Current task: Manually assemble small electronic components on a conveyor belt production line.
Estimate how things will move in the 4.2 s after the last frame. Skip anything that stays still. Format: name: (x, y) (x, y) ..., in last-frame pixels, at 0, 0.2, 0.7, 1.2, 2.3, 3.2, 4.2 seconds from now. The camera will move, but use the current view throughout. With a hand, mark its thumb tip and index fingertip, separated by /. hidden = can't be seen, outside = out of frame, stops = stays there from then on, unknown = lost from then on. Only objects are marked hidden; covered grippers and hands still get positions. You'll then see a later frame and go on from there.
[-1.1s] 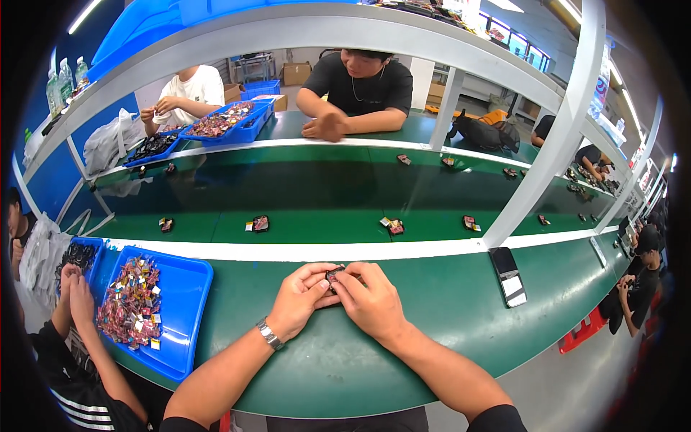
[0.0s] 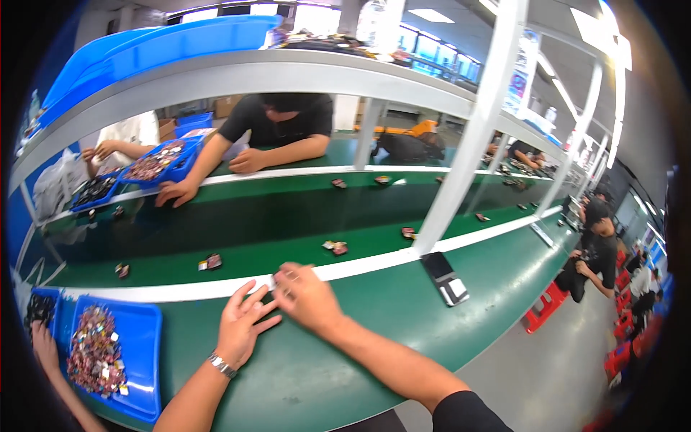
small black electronic module with red wiring: (276, 283) (288, 258) (317, 256) stops
small black electronic module with yellow-white battery: (338, 248) (338, 248) (338, 248) (359, 242) (281, 302) (266, 312) (273, 316)
left hand: (259, 303)/(256, 283) (266, 307)/(266, 288) (267, 309)/(271, 296) (266, 312)/(271, 300) (248, 311)/(248, 308) (273, 314)/(279, 298) (263, 324)/(266, 307)
right hand: (281, 291)/(280, 276) (287, 261)/(289, 251) (352, 253)/(373, 233) (351, 250)/(361, 238) (295, 311)/(289, 276) (286, 320)/(282, 310) (274, 327)/(271, 320)

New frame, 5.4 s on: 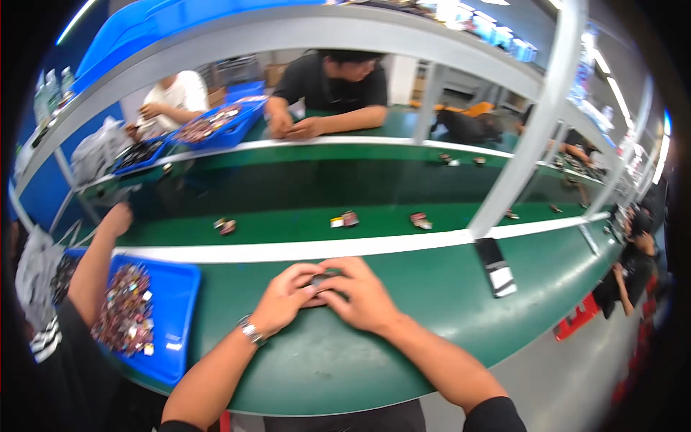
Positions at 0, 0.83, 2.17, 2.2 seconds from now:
small black electronic module with yellow-white battery: (321, 282) (314, 282) (305, 284) (303, 286)
left hand: (315, 288)/(322, 270) (302, 287)/(311, 272) (293, 284)/(302, 273) (292, 284)/(301, 274)
right hand: (325, 295)/(324, 286) (313, 295)/(311, 285) (307, 297)/(302, 286) (306, 297)/(301, 287)

